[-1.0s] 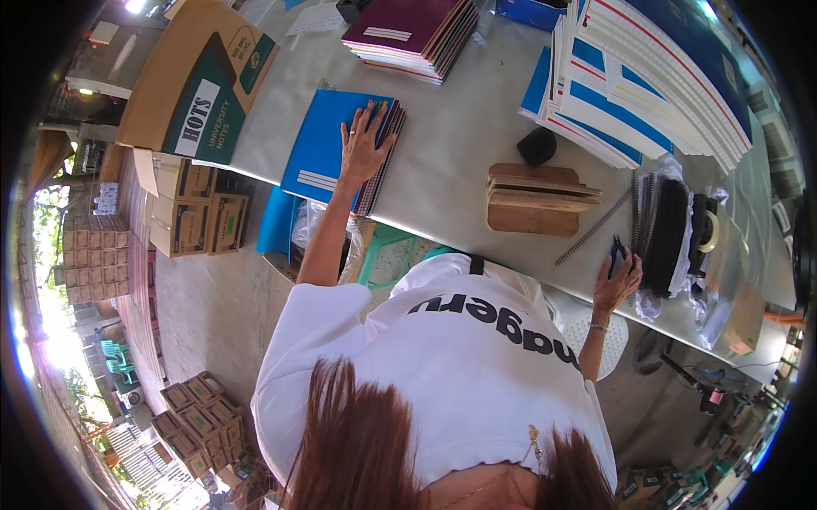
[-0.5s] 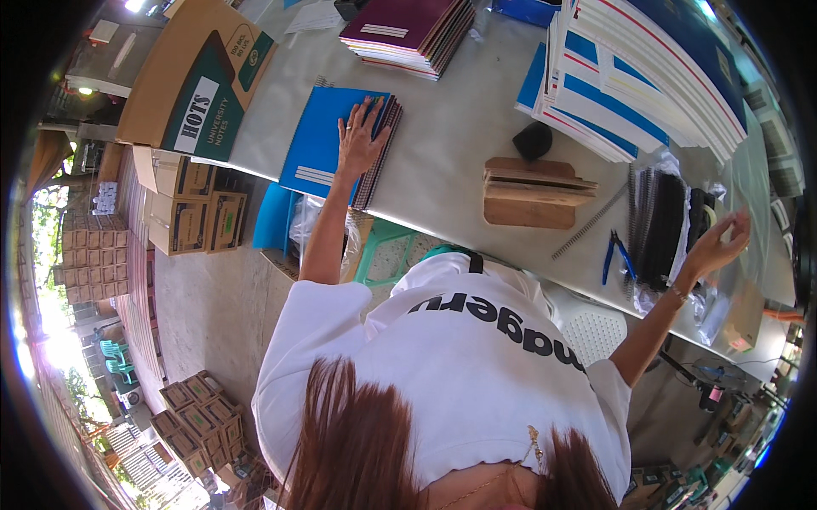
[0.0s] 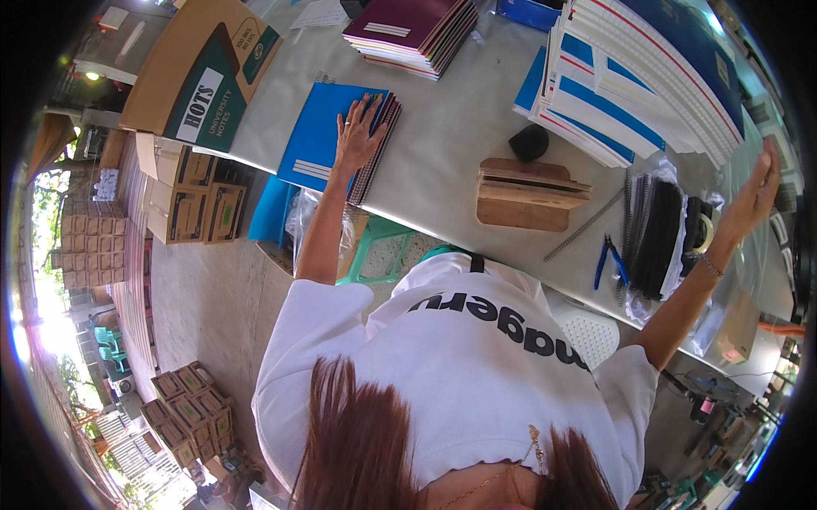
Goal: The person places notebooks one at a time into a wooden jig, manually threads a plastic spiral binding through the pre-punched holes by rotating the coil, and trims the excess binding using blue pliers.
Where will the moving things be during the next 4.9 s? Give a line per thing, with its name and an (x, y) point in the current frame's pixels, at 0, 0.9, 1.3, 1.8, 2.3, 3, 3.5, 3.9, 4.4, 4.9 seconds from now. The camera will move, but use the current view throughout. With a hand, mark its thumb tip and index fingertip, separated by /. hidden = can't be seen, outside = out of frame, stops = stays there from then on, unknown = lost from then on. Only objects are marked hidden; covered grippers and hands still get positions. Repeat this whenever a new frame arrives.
black spiral binding coil: (585, 226) (585, 226) (585, 226) (585, 226) (587, 220) (627, 228) hidden hidden hidden hidden
dark blue unbound notebook: (683, 40) (683, 40) (683, 40) (673, 23) (688, 30) (689, 38) (691, 37) (669, 28) (655, 20) (644, 24)
right hand: (761, 152)/(767, 137) (713, 121)/(720, 99) (712, 120)/(720, 102) (699, 205)/(709, 200) (574, 225)/(586, 212) (621, 259)/(624, 247) (653, 222)/(658, 212) (639, 190)/(639, 182) (632, 218)/(630, 210) (619, 217)/(616, 209)

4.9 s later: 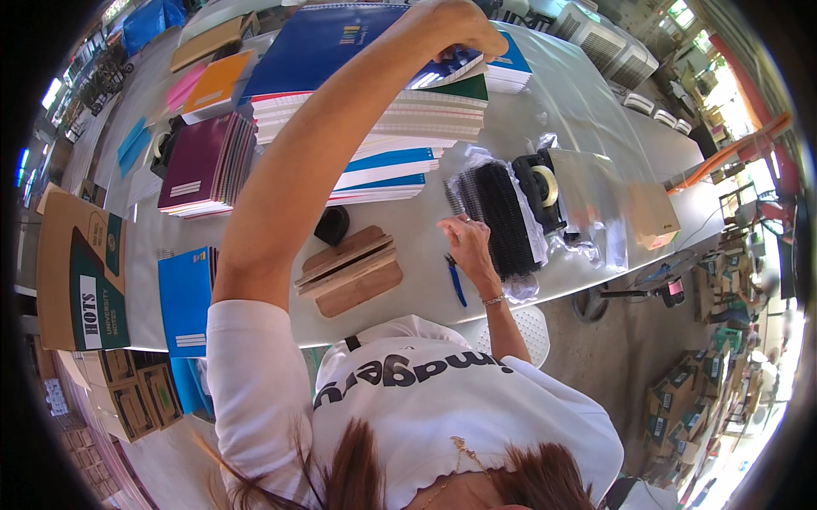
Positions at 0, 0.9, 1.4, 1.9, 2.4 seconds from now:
dark blue unbound notebook: (357, 47) (303, 145) (251, 310) (417, 238) (431, 216)
right hand: (445, 230)/(438, 226) (356, 240)/(338, 215) (312, 318)/(288, 278) (452, 236)/(464, 210) (457, 231)/(467, 211)

